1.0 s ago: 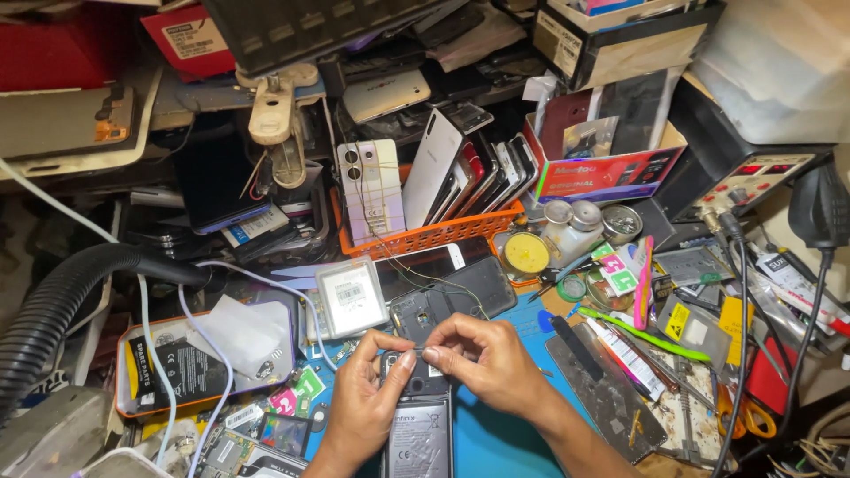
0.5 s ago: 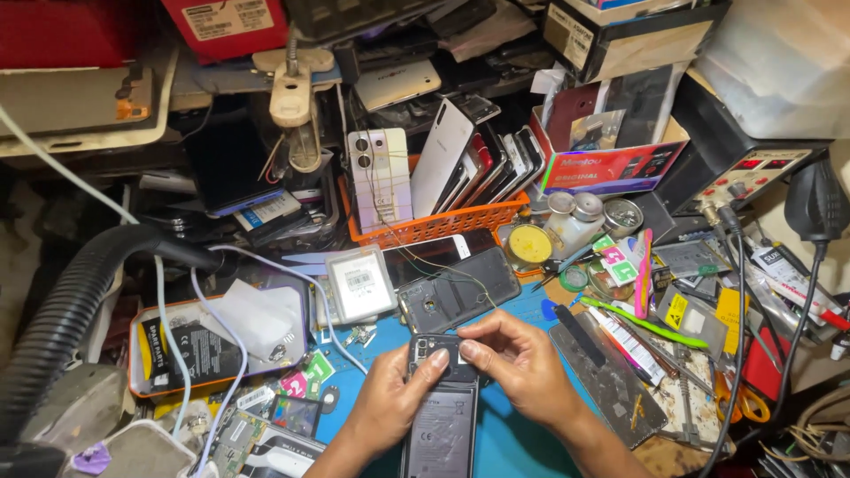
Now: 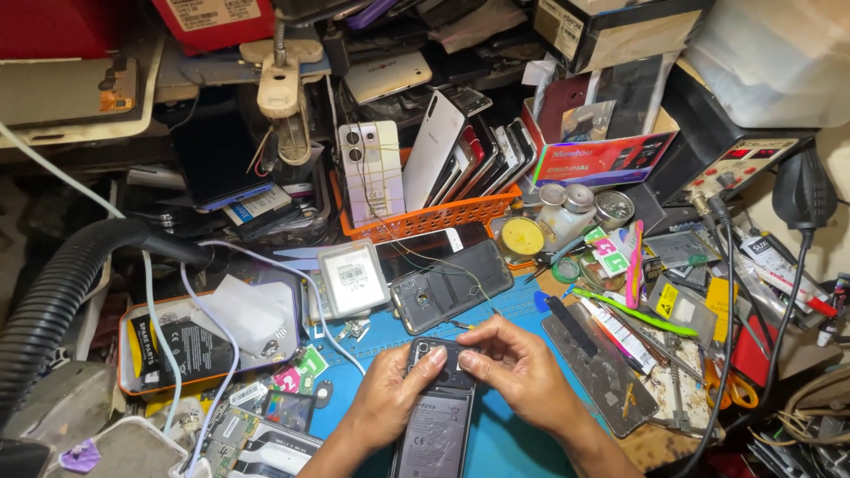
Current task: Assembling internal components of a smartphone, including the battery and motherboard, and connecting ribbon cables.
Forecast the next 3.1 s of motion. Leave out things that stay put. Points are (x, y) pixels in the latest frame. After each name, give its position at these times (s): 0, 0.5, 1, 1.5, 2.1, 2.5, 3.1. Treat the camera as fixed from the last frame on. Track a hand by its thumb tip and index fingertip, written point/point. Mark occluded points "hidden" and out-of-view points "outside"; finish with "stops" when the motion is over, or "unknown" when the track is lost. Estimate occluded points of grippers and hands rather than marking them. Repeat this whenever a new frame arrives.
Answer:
left hand: (441, 353)/(446, 373) (449, 357)/(443, 382) (436, 352)/(457, 373) (445, 360)/(462, 326) (456, 366)/(463, 376) (466, 383)/(479, 389) (451, 358)/(464, 374)
right hand: (464, 359)/(460, 346) (463, 348)/(454, 336) (470, 360)/(460, 332) (479, 360)/(474, 332) (432, 364)/(449, 337) (456, 342)/(464, 353) (510, 332)/(500, 319)

